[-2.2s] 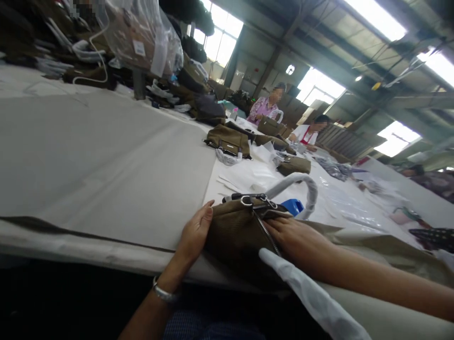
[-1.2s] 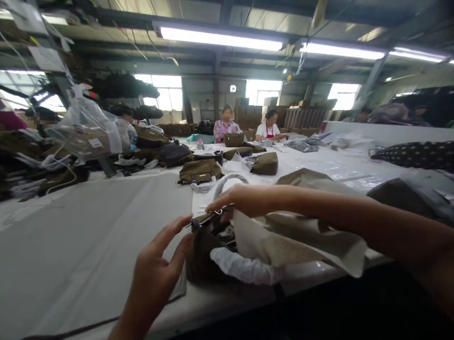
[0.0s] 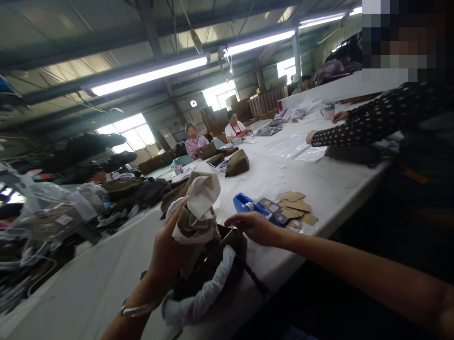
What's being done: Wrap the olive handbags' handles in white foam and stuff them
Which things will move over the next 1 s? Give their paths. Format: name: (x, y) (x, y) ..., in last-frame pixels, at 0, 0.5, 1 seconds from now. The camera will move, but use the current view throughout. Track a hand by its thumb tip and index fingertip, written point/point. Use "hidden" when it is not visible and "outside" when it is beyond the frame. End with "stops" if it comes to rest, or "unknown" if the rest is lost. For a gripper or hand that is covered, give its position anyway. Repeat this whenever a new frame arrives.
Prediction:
olive handbag with foam-wrapped handles: (211, 269) (203, 277) (203, 258)
beige stuffing paper sheet: (197, 210) (212, 254) hidden
left hand: (200, 226)/(189, 198) (197, 268)/(223, 244) (221, 259)/(222, 266)
right hand: (230, 224)/(220, 222) (236, 249)/(224, 249) (221, 258)/(223, 263)

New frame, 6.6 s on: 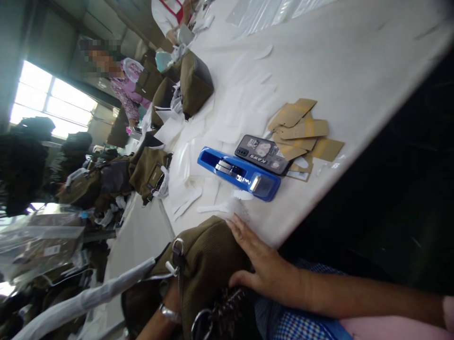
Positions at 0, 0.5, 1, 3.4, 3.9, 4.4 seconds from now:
olive handbag with foam-wrapped handles: (195, 279) (190, 282) (180, 311) outside outside outside
right hand: (229, 282)/(228, 224) (228, 282)/(212, 249) (224, 283)/(195, 275) unknown

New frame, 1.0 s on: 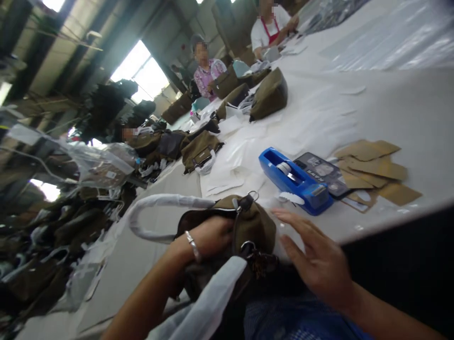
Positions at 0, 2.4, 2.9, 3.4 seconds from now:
olive handbag with foam-wrapped handles: (227, 247) (198, 278) (206, 272) (206, 272)
left hand: (243, 219)/(241, 212) (140, 312)/(135, 299) (135, 333)/(135, 310) (171, 259)/(168, 253)

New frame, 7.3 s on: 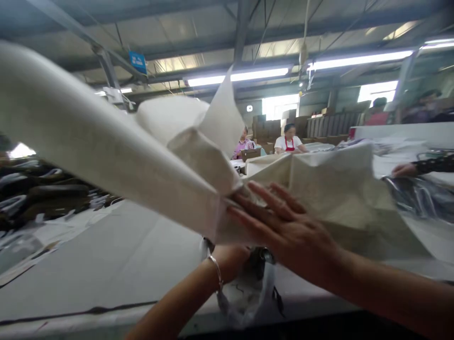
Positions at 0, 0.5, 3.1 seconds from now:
olive handbag with foam-wrapped handles: (245, 276) (256, 276) (246, 246)
beige stuffing paper sheet: (227, 179) (231, 216) (255, 207)
left hand: (253, 259)/(259, 250) (254, 268)/(254, 275) (225, 199)/(227, 192)
right hand: (261, 223)/(229, 210) (258, 258)/(243, 250) (246, 240)/(228, 235)

